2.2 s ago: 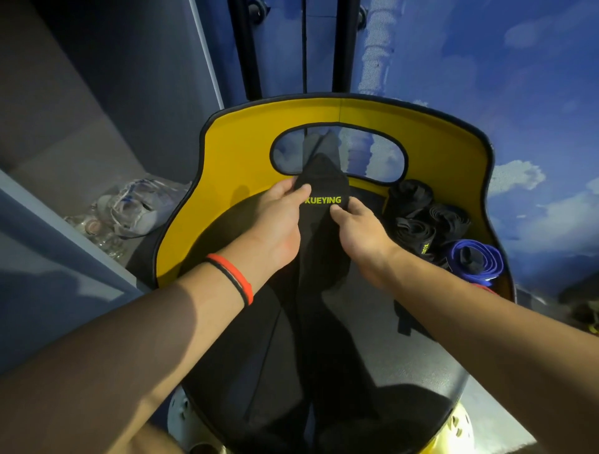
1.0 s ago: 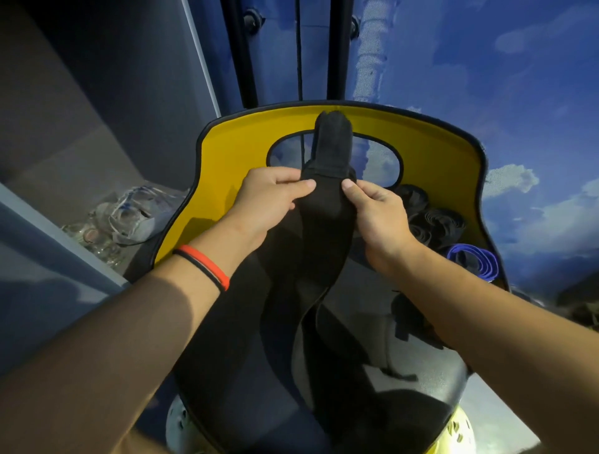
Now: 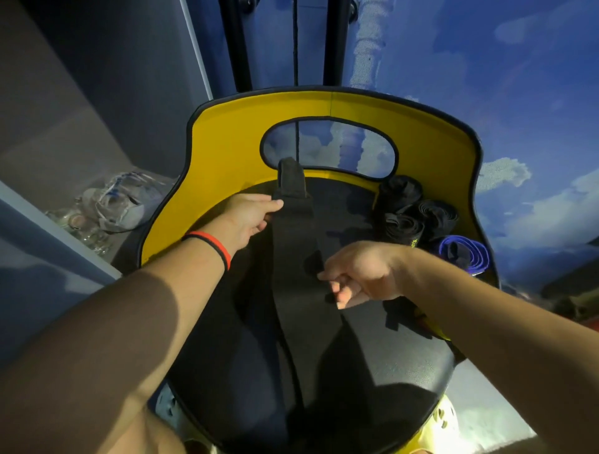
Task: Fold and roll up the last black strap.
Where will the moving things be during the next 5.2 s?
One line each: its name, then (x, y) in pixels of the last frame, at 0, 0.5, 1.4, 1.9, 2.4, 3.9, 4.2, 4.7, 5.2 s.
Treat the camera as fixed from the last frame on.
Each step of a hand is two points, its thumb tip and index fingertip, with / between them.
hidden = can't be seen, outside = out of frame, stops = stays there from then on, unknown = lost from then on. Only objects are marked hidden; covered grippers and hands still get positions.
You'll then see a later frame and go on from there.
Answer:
black wrist strap with yellow lettering: (305, 300) (309, 304) (298, 303) (305, 301) (302, 276) (300, 280) (303, 278) (301, 280) (301, 283)
left hand: (283, 202)/(271, 197) (278, 233)/(276, 218) (324, 267)/(304, 243) (326, 268)/(304, 237) (320, 238)/(288, 221) (292, 355)/(308, 322) (314, 356)/(292, 377) (310, 375)/(298, 383) (306, 387)/(302, 382)
right hand: (323, 280)/(326, 283) (317, 288)/(316, 251) (303, 355)/(294, 291) (269, 407)/(265, 334) (272, 364)/(280, 312) (327, 383)/(319, 374) (323, 369)/(319, 365) (321, 361)/(326, 360) (325, 377)/(325, 368)

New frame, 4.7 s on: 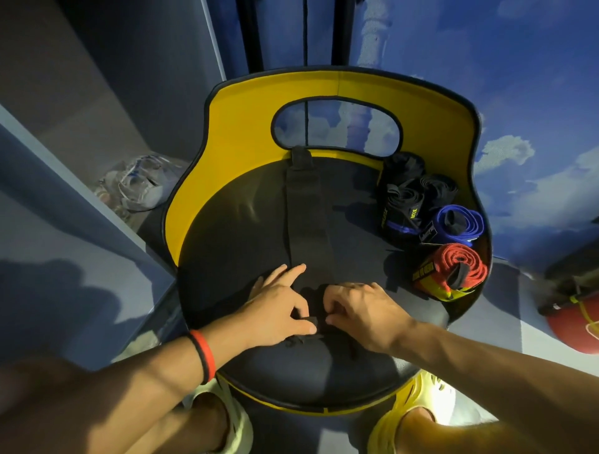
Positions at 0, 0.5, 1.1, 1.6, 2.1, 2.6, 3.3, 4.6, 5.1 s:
left hand: (316, 326)/(305, 332) (312, 336)/(309, 331) (314, 331)/(306, 339) (314, 327)/(301, 318) (314, 327)/(308, 331) (314, 333)/(303, 334) (314, 329)/(308, 331) (308, 308)/(303, 309) (309, 303)/(310, 306)
right hand: (326, 315)/(330, 314) (329, 326)/(329, 320) (330, 321)/(330, 319) (333, 323)/(328, 325) (325, 320)/(328, 321) (342, 332)/(328, 326) (336, 320)/(337, 316) (331, 313)/(333, 314) (330, 305)/(330, 303)

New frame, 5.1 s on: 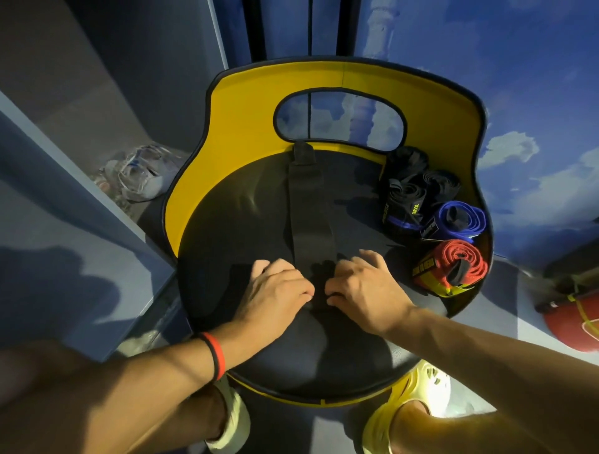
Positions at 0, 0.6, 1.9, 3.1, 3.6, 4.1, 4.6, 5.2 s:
black wrist strap with yellow lettering: (312, 237) (310, 235) (308, 227) (313, 250) (318, 246) (318, 239) stops
left hand: (308, 296)/(309, 299) (306, 295)/(305, 288) (306, 280)/(302, 265) (312, 285)/(305, 278) (312, 270)/(322, 265) (311, 271)/(314, 265) (312, 277)/(308, 258) (310, 262)/(307, 244)
right hand: (329, 299)/(329, 296) (331, 293)/(324, 285) (327, 289)/(321, 269) (329, 310)/(323, 291) (326, 289)/(318, 272) (325, 280)/(321, 259) (322, 265)/(320, 243) (332, 266)/(324, 241)

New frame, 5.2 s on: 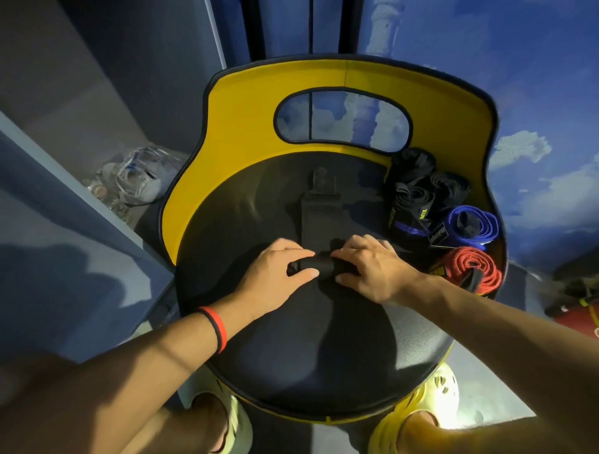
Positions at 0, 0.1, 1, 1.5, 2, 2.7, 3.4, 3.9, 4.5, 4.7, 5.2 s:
black wrist strap with yellow lettering: (321, 245) (321, 246) (323, 245) (323, 245) (320, 261) (322, 258) (325, 257) (323, 261) stops
left hand: (313, 271)/(310, 251) (312, 270)/(311, 250) (308, 251)/(304, 246) (318, 265)/(309, 240) (322, 249)/(305, 262) (308, 232)/(318, 211) (318, 235)/(337, 207) (321, 220)/(315, 208) (325, 248)/(328, 252) (326, 266)/(323, 255) (320, 284)/(319, 251)
right hand: (336, 274)/(328, 248) (334, 273)/(328, 248) (336, 279)/(325, 248) (334, 266)/(330, 237) (338, 286)/(324, 252) (338, 288)/(327, 253) (333, 281)/(326, 248) (332, 287)/(323, 258) (327, 282)/(325, 262) (330, 275)/(331, 256) (339, 300)/(331, 252)

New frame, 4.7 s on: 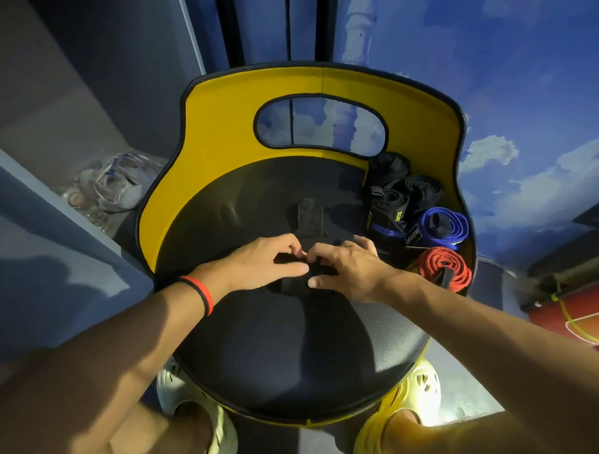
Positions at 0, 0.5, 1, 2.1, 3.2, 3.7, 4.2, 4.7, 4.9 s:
black wrist strap with yellow lettering: (307, 267) (305, 268) (306, 267) (307, 269) (318, 259) (314, 249) (301, 248) (306, 257) (303, 258)
left hand: (305, 269)/(302, 259) (300, 287)/(299, 254) (303, 290)/(301, 257) (300, 277)/(298, 253) (317, 274)/(317, 230) (318, 273)/(301, 227) (315, 271)/(297, 235) (321, 281)/(295, 244) (319, 282)/(293, 247)
right hand: (309, 278)/(310, 259) (319, 302)/(310, 255) (315, 281)/(312, 256) (312, 291)/(312, 244) (321, 274)/(325, 242) (325, 265)/(318, 227) (323, 252)/(320, 231) (294, 258)/(305, 233) (297, 259)/(303, 235)

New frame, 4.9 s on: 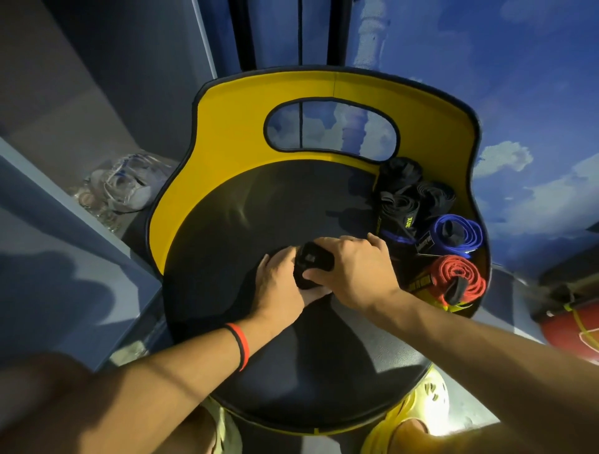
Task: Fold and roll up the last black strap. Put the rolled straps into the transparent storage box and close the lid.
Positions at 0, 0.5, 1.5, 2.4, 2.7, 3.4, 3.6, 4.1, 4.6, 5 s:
black wrist strap with yellow lettering: (313, 263) (387, 249) (402, 242) hidden hidden hidden hidden hidden hidden hidden
transparent plastic storage box: hidden hidden hidden hidden outside outside outside outside outside (155, 56)
left hand: (328, 288)/(301, 252) (402, 274)/(377, 238) (391, 274)/(385, 240) (305, 228)/(302, 203) (162, 184)/(153, 154) unknown
right hand: (306, 265)/(313, 241) (385, 250)/(401, 227) (417, 241)/(408, 218) (337, 204)/(328, 173) (215, 156)/(206, 108) unknown

